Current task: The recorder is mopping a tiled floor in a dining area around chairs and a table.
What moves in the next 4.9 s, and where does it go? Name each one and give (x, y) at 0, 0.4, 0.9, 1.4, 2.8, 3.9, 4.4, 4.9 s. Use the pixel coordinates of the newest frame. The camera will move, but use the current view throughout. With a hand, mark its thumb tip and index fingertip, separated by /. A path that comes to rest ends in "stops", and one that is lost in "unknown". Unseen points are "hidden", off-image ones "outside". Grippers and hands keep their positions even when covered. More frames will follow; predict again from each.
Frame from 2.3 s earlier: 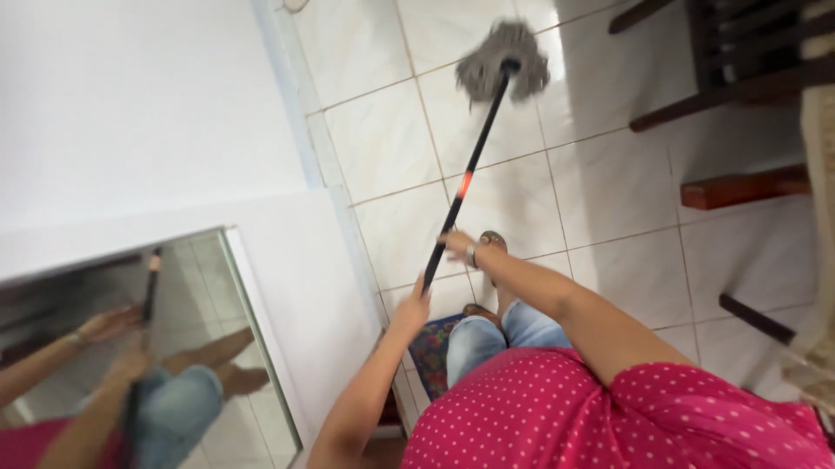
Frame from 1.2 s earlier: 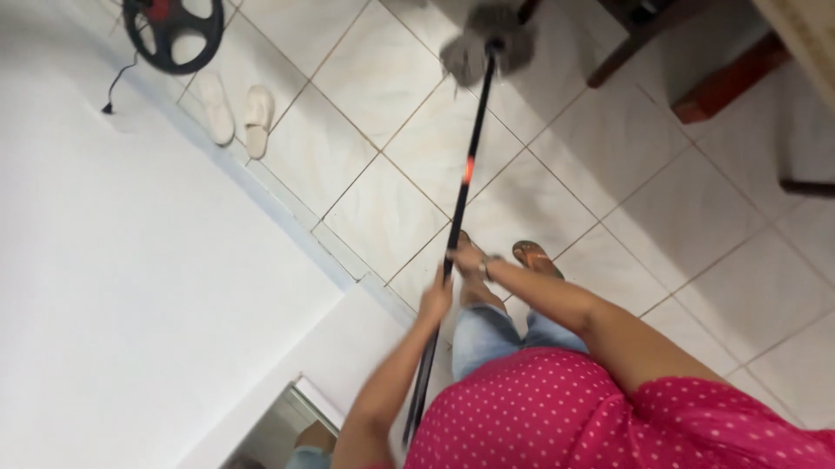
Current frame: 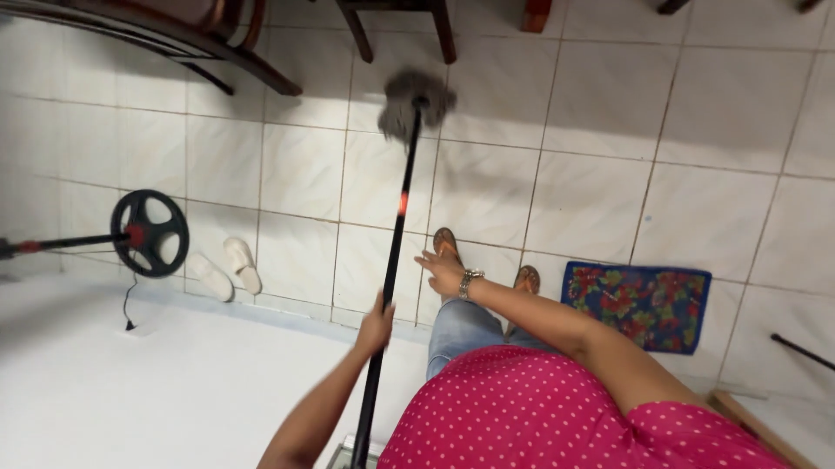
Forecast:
grey string mop with black handle: (403, 205) (404, 64) (477, 96) (546, 171) (648, 166) (593, 116) (573, 142) (563, 70)
left hand: (394, 303)/(380, 284) (399, 151)/(391, 138) (509, 161)/(518, 173) (607, 236)/(600, 238) (670, 243)/(633, 207) (626, 168)/(591, 152) (597, 199)/(563, 163) (584, 131)/(552, 106)
right hand: (434, 280)/(415, 257) (445, 257)/(441, 227) (499, 241)/(504, 234) (675, 292)/(656, 288) (761, 359)/(747, 349) (644, 176)/(638, 170) (606, 218)/(603, 213) (592, 143)/(588, 141)

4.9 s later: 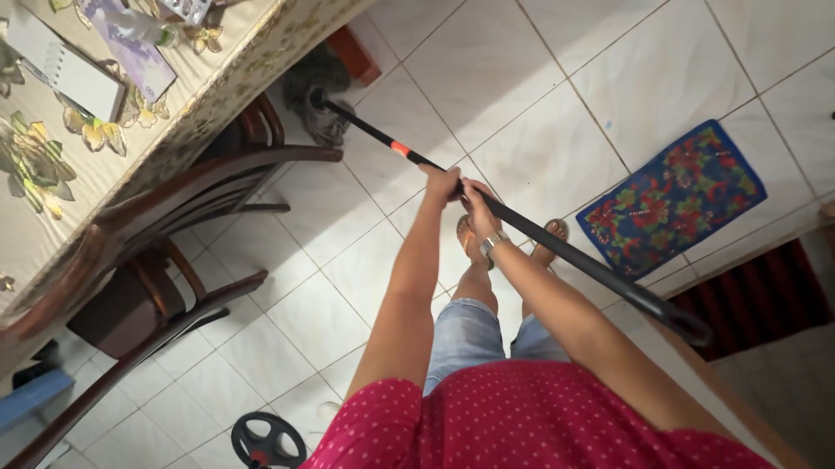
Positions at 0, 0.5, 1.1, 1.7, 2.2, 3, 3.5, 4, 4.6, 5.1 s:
grey string mop with black handle: (401, 150) (487, 223) (465, 192) (406, 159) (464, 197) (584, 238) (630, 200) (612, 192) (522, 87) (596, 164)
left hand: (463, 170)/(424, 166) (560, 247)/(541, 231) (535, 224)/(483, 214) (476, 187)/(431, 183) (537, 233)/(484, 220) (693, 294)/(614, 273) (733, 253)/(650, 233) (707, 246)/(629, 218) (600, 130)/(571, 129) (688, 226)/(611, 199)
right hand: (473, 190)/(470, 185) (561, 290)/(558, 281) (562, 249)/(561, 239) (493, 206)/(494, 201) (556, 258)/(559, 250) (721, 331)/(730, 330) (768, 288)/(760, 280) (735, 285)/(733, 276) (619, 165)/(623, 160) (704, 260)/(706, 252)

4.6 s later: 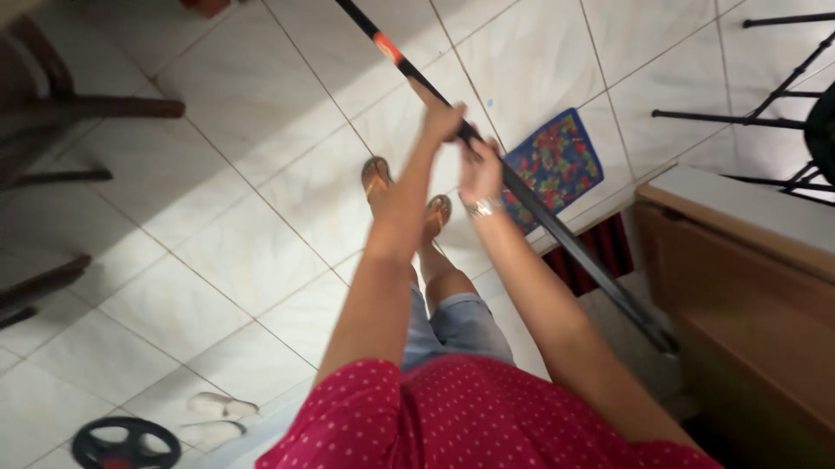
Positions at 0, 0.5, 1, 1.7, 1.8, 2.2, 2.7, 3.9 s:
grey string mop with black handle: (389, 50) (462, 148) outside (440, 129) (401, 56) (356, 36) (408, 97) (490, 207)
left hand: (468, 109)/(442, 103) (533, 217)/(473, 185) (420, 50)/(367, 28) (490, 172)/(444, 151) (457, 106)/(406, 79) (417, 77)/(371, 57) (463, 145)/(414, 127) (515, 218)/(468, 202)
right hand: (481, 152)/(485, 146) (543, 248)/(545, 240) (443, 102)/(456, 100) (517, 228)/(523, 216) (486, 160)/(496, 148) (443, 144)/(452, 132) (489, 194)/(499, 189) (578, 304)/(584, 310)

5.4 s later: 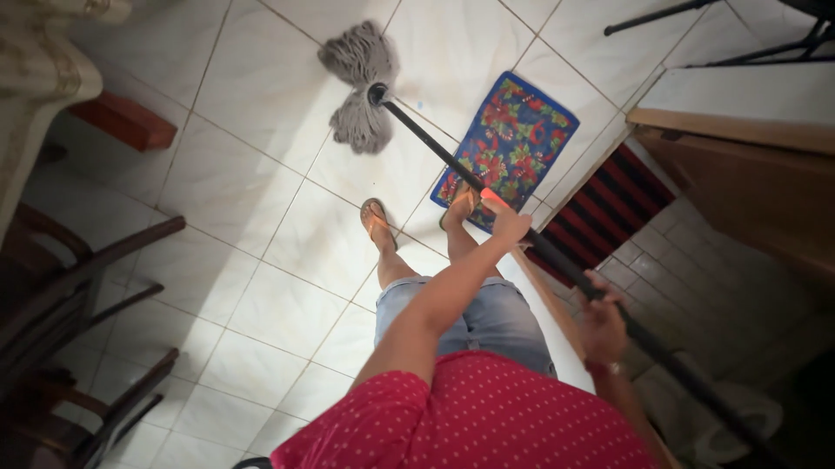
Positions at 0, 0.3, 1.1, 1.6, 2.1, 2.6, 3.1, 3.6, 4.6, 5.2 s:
grey string mop with black handle: (494, 201) (517, 210) (538, 222) (528, 242) (510, 206) (509, 214) (520, 171) (515, 254) (501, 249) (365, 48)
left hand: (529, 210)/(490, 200) (557, 220)/(524, 206) (574, 243)/(523, 218) (296, 253)/(298, 246) (243, 237)/(246, 229) (256, 243)/(253, 233) (463, 196)/(460, 184) (539, 266)/(535, 260) (525, 253)/(487, 236) (405, 71)/(386, 72)
right hand: (600, 291)/(603, 290) (638, 310)/(639, 311) (648, 346)/(656, 347) (634, 334)/(641, 339) (619, 279)/(624, 278) (616, 293)/(627, 284) (611, 237)/(612, 238) (567, 371)/(569, 377) (561, 367)/(564, 369) (461, 133)/(463, 133)

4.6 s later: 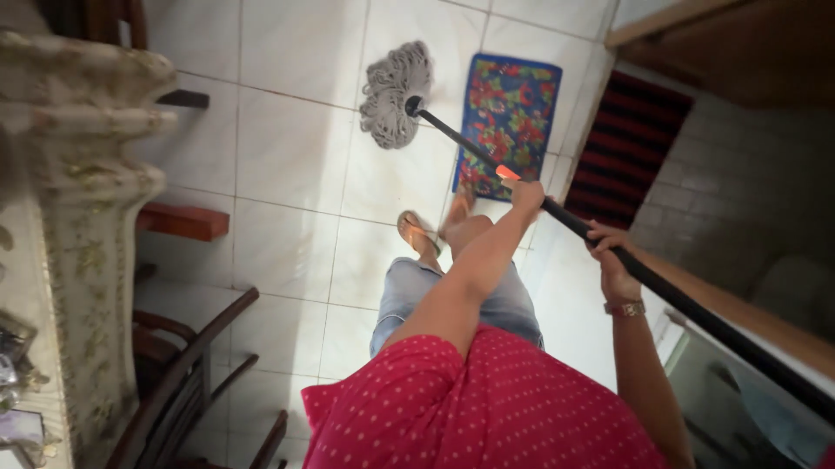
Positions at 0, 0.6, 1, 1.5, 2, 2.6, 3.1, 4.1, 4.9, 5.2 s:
grey string mop with black handle: (509, 176) (336, 59) (446, 65) outside (439, 71) outside (423, 38) outside outside outside
left hand: (536, 177)/(499, 180) (376, 71)/(362, 79) (483, 81)/(444, 92) (308, 25)/(295, 38) (483, 104)/(463, 94) (431, 7)/(428, 9) (459, 75)/(415, 68) outside outside outside
right hand: (597, 244)/(599, 243) (427, 81)/(428, 80) (543, 103)/(543, 103) outside (523, 119)/(524, 115) (454, 29)/(457, 22) (480, 114)/(486, 111) outside outside outside

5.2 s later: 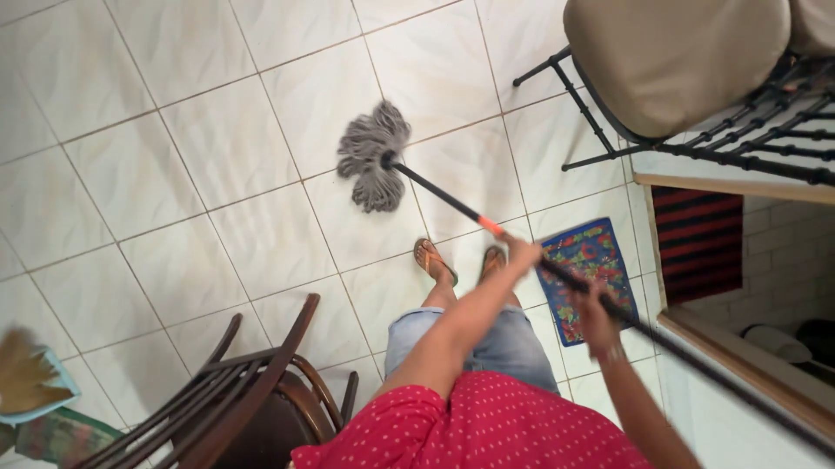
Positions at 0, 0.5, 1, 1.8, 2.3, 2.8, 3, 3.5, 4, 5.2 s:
grey string mop with black handle: (491, 227) (505, 160) (518, 165) (433, 261) (421, 144) (399, 218) (391, 174) (396, 41) (372, 95) outside
left hand: (538, 247)/(491, 233) (551, 171)/(506, 162) (569, 172)/(522, 167) (436, 351)/(428, 334) (429, 236)/(414, 222) (392, 327)/(375, 304) (374, 274)/(359, 251) (368, 133)/(359, 111) (337, 177)/(324, 154) (413, 1)/outside
right hand: (592, 283)/(577, 278) (601, 222)/(613, 216) (661, 239)/(618, 235) (431, 312)/(430, 307) (414, 216)/(417, 208) (385, 298)/(383, 304) (368, 243)/(368, 246) (369, 128)/(375, 123) (351, 152)/(352, 157) (416, 18)/(423, 16)

